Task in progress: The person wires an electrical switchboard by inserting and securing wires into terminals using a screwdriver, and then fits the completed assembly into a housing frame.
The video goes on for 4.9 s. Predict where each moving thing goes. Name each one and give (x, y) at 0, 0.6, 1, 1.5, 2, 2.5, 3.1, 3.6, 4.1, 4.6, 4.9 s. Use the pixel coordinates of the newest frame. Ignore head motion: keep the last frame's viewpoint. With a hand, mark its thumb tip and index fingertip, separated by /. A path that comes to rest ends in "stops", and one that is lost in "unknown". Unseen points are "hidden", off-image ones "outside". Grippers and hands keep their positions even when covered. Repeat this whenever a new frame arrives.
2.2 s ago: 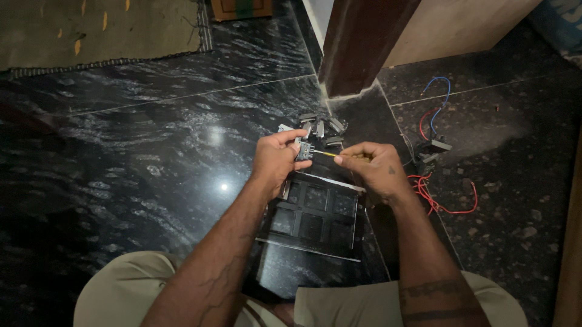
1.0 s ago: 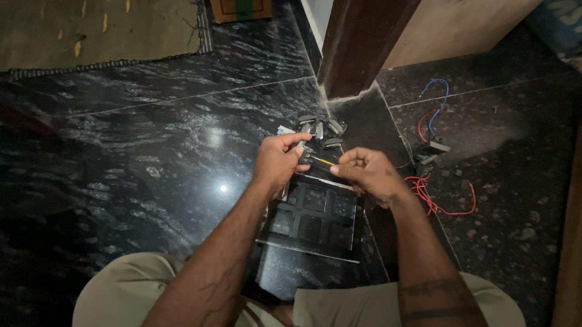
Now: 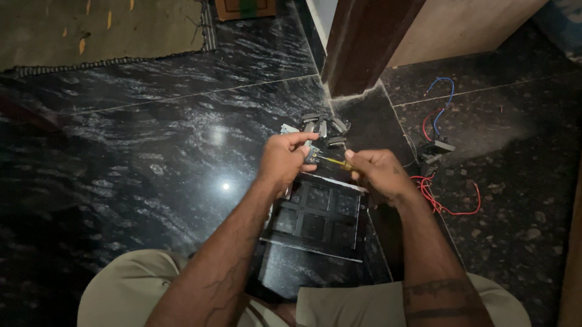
left hand: (308, 148)/(317, 137) (306, 148)/(315, 136) (298, 145)/(305, 134) (299, 145)/(306, 134) (303, 147)/(310, 136) (302, 146)/(308, 135) (305, 148)/(313, 138) (309, 147)/(315, 138) (308, 148)/(314, 136) (308, 145)/(312, 145) (308, 143)/(311, 145)
right hand: (345, 159)/(345, 168) (340, 162)/(342, 173) (341, 171)/(342, 163) (337, 174)/(339, 162) (342, 173)/(343, 159) (341, 174)/(342, 162) (341, 165)/(346, 171) (341, 167)/(346, 165) (340, 157)/(345, 175) (339, 170)/(340, 166) (339, 171)/(340, 166)

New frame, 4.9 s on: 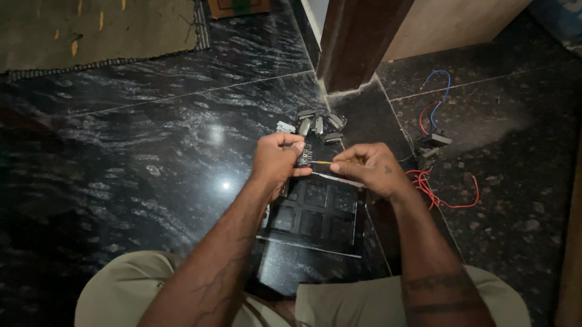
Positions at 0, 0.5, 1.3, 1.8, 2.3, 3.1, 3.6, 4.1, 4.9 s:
yellow screwdriver: (338, 163) (350, 168) (338, 173) (326, 163) (317, 161) (326, 160) stops
black switchboard frame: (313, 213) (313, 213) (313, 213) (313, 183) (321, 173) (325, 171) (327, 170) stops
grey modular switch: (305, 156) (294, 148) (316, 160) (307, 163) (304, 158) stops
left hand: (302, 141)/(306, 143) (294, 141)/(292, 137) (286, 154)/(262, 154) (284, 136)/(289, 147) (288, 131)/(291, 138) (287, 132)/(291, 139) (277, 128)/(290, 138) (271, 124)/(286, 136) (275, 131)/(292, 136)
right hand: (334, 169)/(336, 164) (345, 176)/(342, 177) (323, 168)/(314, 151) (308, 179)/(305, 148) (306, 178)/(305, 141) (301, 173)/(311, 140) (299, 172)/(312, 140) (296, 169)/(315, 149) (300, 166)/(325, 174)

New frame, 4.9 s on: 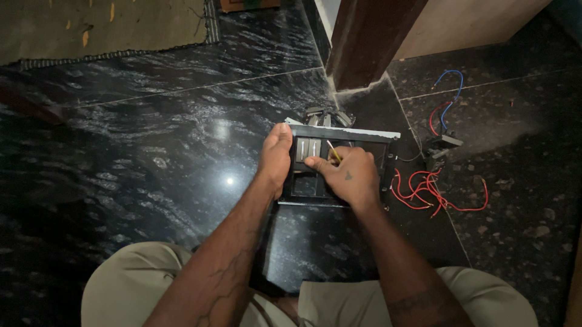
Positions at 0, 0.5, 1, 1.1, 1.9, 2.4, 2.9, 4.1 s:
yellow screwdriver: (337, 156) (337, 156) (334, 155) (335, 155) (339, 156) (341, 167) (345, 181) hidden
black switchboard frame: (338, 167) (338, 167) (337, 167) (335, 167) (334, 173) (368, 162) (354, 170) (328, 191)
grey modular switch: (314, 149) (314, 149) (313, 150) (312, 152) (311, 158) (346, 154) (388, 149) (307, 176)
left hand: (284, 125)/(300, 131) (284, 124)/(301, 132) (288, 122)/(301, 132) (312, 136)/(302, 131) (285, 118)/(306, 137) (271, 92)/(318, 114) (254, 95)/(284, 110) (310, 151)/(307, 161)
right hand: (307, 160)/(333, 170) (306, 160)/(332, 171) (305, 159)/(327, 165) (306, 160)/(332, 168) (313, 150)/(332, 178) (358, 123)/(349, 156) (385, 149)/(370, 157) (314, 152)/(325, 179)

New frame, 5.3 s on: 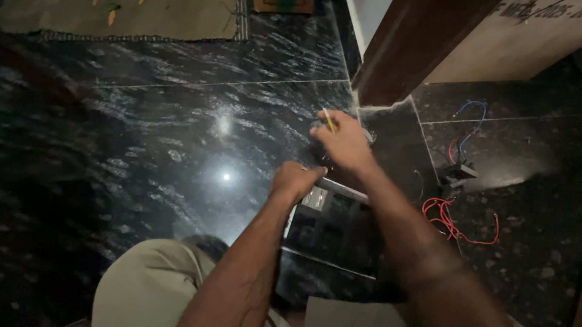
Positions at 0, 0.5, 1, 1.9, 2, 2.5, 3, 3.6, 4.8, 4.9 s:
yellow screwdriver: (331, 126) (351, 188) (361, 193) (366, 187) (366, 190) (369, 189) (369, 193) (381, 148) (376, 168) (375, 168)
grey modular switch: hidden (337, 166) (334, 154) (350, 158) (353, 165) (350, 171) (349, 166) (334, 159) stops
left hand: (325, 170)/(309, 181) (304, 146)/(297, 151) (335, 129)/(351, 144) (348, 151)/(367, 150) (356, 156)/(373, 153) (350, 150)/(368, 153) (344, 145)/(357, 150) (337, 143)/(339, 138) (337, 143)/(341, 145) (335, 141)/(339, 144)
right hand: (313, 134)/(323, 112) (362, 163)/(334, 147) (355, 160)/(346, 173) (360, 161)/(352, 156) (367, 159)/(360, 162) (367, 154)/(353, 158) (368, 154)/(355, 161) (388, 157)/(380, 142) (371, 176)/(373, 164) (368, 176)/(371, 165)

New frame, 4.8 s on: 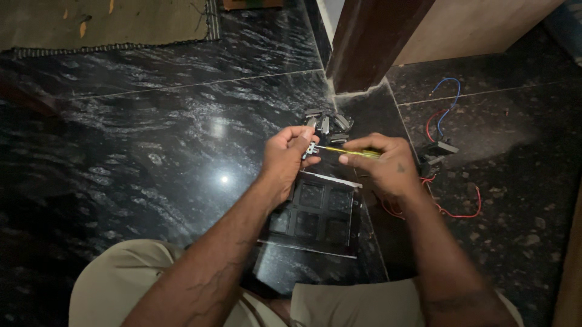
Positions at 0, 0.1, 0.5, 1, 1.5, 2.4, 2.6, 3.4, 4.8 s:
yellow screwdriver: (348, 152) (348, 153) (339, 158) (338, 158) (347, 153) (346, 156) (347, 157) (342, 156) (343, 164)
right hand: (344, 160)/(346, 148) (341, 161)/(344, 150) (335, 157)/(337, 160) (340, 155)/(339, 159) (344, 148)/(349, 157) (345, 159)/(346, 159) (342, 163)/(341, 155) (337, 164)/(339, 155) (342, 152)/(348, 173)

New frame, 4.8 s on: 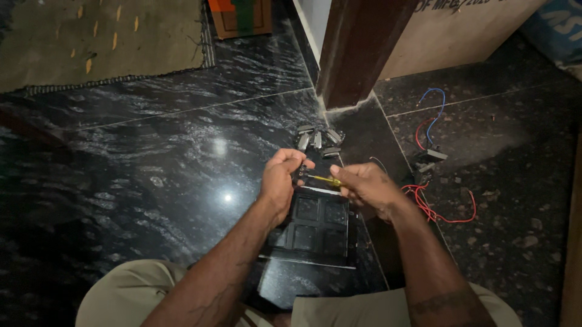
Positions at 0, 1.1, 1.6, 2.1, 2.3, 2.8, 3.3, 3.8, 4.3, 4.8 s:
yellow screwdriver: (333, 181) (332, 177) (333, 179) (333, 178) (332, 179) (342, 171) (332, 174) (340, 186) (348, 180) (342, 164)
black switchboard frame: (308, 226) (308, 226) (308, 226) (308, 226) (308, 226) (308, 226) (308, 226) (305, 230) (306, 218) (324, 183)
grey modular switch: hidden hidden hidden hidden hidden hidden hidden (288, 207) (294, 191) (298, 169)
grey modular switch: (298, 173) (297, 171) (298, 171) (297, 172) (297, 172) (301, 174) (314, 179) (315, 182) (320, 172) (320, 162)
left hand: (297, 156)/(303, 156) (294, 155)/(300, 155) (295, 155)/(302, 156) (292, 155)/(300, 155) (293, 155)/(299, 156) (310, 167)/(305, 160) (312, 155)/(301, 163) (291, 189)/(274, 193) (295, 158)/(290, 168) (285, 137)/(283, 151)
right hand: (331, 169)/(339, 189) (327, 187)/(332, 179) (333, 172)/(329, 175) (326, 184)/(329, 180) (324, 185)/(324, 181) (331, 186)/(332, 185) (315, 184)/(322, 181) (320, 194)/(316, 176) (325, 183)/(320, 168) (311, 172)/(323, 163)

